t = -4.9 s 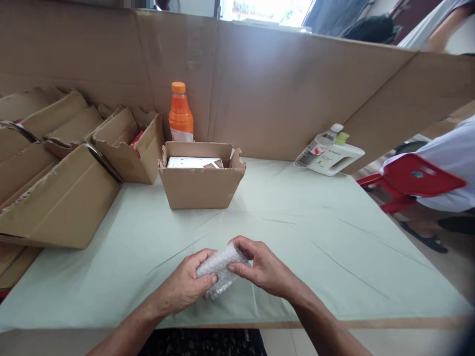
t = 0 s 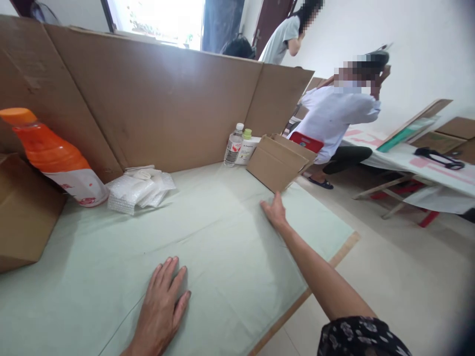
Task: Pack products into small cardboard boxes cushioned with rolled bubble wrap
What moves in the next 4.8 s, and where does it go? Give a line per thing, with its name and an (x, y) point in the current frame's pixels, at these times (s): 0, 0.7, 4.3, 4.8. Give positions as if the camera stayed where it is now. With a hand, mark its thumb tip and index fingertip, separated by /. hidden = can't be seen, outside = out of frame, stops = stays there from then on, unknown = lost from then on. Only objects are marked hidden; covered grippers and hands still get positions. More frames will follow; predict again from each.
left hand: (182, 289)/(186, 270) outside unknown
right hand: (256, 203)/(264, 193) outside (151, 159)/(147, 159) (150, 159)/(148, 160)

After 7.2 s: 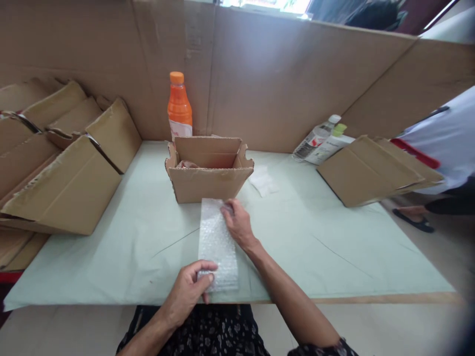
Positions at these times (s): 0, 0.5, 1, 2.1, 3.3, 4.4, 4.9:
long bubble wrap sheet: (217, 245) (209, 243) (208, 231) (207, 228) (221, 263) (221, 266) (221, 269)
small white wrap sheet: (263, 181) (260, 179) (235, 253) (231, 243) (229, 247) (226, 248) (225, 252)
left hand: (217, 273)/(217, 266) (188, 283)/(191, 268) (222, 263)/(210, 240) (197, 271)/(200, 240) (201, 263)/(203, 248) (207, 275)/(206, 250) (209, 282)/(210, 252)
right hand: (224, 208)/(223, 204) (265, 191)/(261, 189) (229, 268)/(224, 260) (262, 230)/(255, 226) (251, 209)/(246, 210) (228, 277)/(223, 276) (229, 283)/(217, 281)

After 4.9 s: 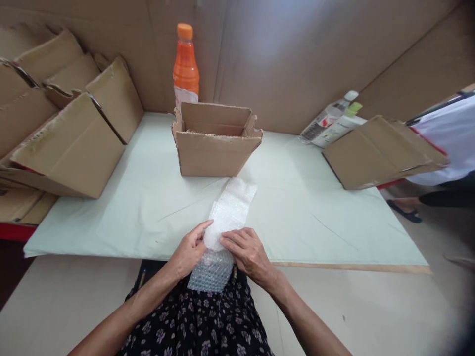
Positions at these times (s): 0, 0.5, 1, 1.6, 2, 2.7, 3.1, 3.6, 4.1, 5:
long bubble wrap sheet: (223, 235) (220, 236) (227, 216) (232, 212) (231, 217) (224, 218) (217, 221) (222, 228) (273, 134) (215, 128)
small white wrap sheet: (226, 222) (224, 225) (225, 219) (231, 212) (231, 218) hidden hidden hidden hidden hidden
left hand: (212, 243)/(213, 221) (208, 249)/(216, 236) (200, 229)/(200, 220) (214, 235)/(225, 232) (219, 229)/(228, 220) (214, 220)/(216, 209) (213, 226)/(211, 216) (216, 237)/(214, 209) (203, 169)/(210, 139) (196, 151)/(209, 143)
right hand: (230, 245)/(219, 243) (234, 268)/(227, 247) (233, 237)/(237, 219) (232, 242)/(228, 229) (239, 241)/(235, 229) (227, 237)/(225, 224) (223, 228)/(220, 221) (226, 224)/(225, 222) (274, 149)/(274, 143) (222, 138)/(216, 138)

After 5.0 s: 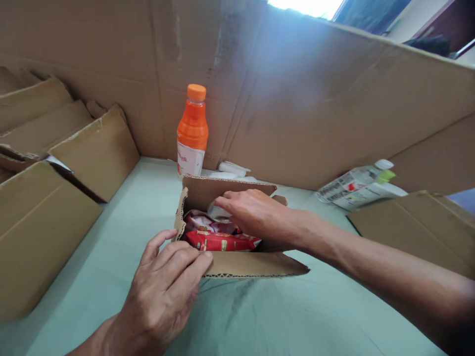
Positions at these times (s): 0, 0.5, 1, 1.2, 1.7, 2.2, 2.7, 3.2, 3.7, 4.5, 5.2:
cardboard box with red and white snack packs: (230, 232) (227, 226) (267, 274) (246, 280) outside outside outside outside outside outside outside
long bubble wrap sheet: (220, 210) (286, 276) (286, 276) (286, 276) (286, 276) hidden hidden hidden hidden hidden hidden
cardboard box with red snack packs: (37, 237) (37, 237) (37, 237) (37, 237) hidden hidden hidden hidden hidden outside (191, 312)
left hand: (189, 267)/(211, 256) (169, 259)/(152, 223) (214, 298)/(204, 263) (207, 311)/(195, 272) (403, 355)/(376, 310) outside outside outside outside outside outside
right hand: (228, 217)/(220, 215) (308, 247)/(300, 233) (299, 326)/(294, 309) (297, 344)/(292, 310) outside outside outside outside outside (215, 350)/(203, 332) outside/(241, 325)

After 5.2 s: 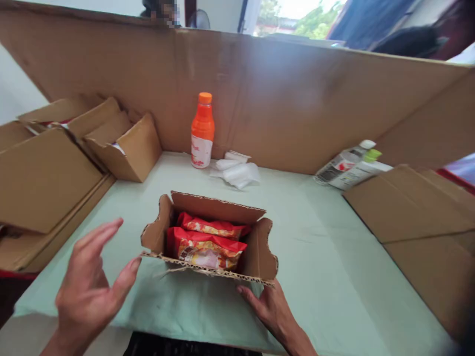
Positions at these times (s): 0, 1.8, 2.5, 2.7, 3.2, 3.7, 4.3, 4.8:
cardboard box with red snack packs: (209, 242) (222, 203) (239, 199) stops
bubble wrap strip: hidden (291, 212) (280, 214) (303, 231) (262, 290) (257, 291) (249, 299) (250, 285)
left hand: (141, 256)/(121, 221) (197, 228)/(186, 216) (208, 260)/(197, 241) (217, 268)/(208, 247) (238, 280)/(230, 259) (219, 293)/(224, 268) (213, 323)/(224, 292) (210, 219)/(195, 201)
right hand: (241, 284)/(244, 257) (250, 236)/(252, 213) (288, 226)/(283, 222) (315, 251)/(303, 248) (310, 297)/(296, 293) (244, 295)/(235, 284) (271, 243)/(257, 239) (252, 225)/(259, 208)

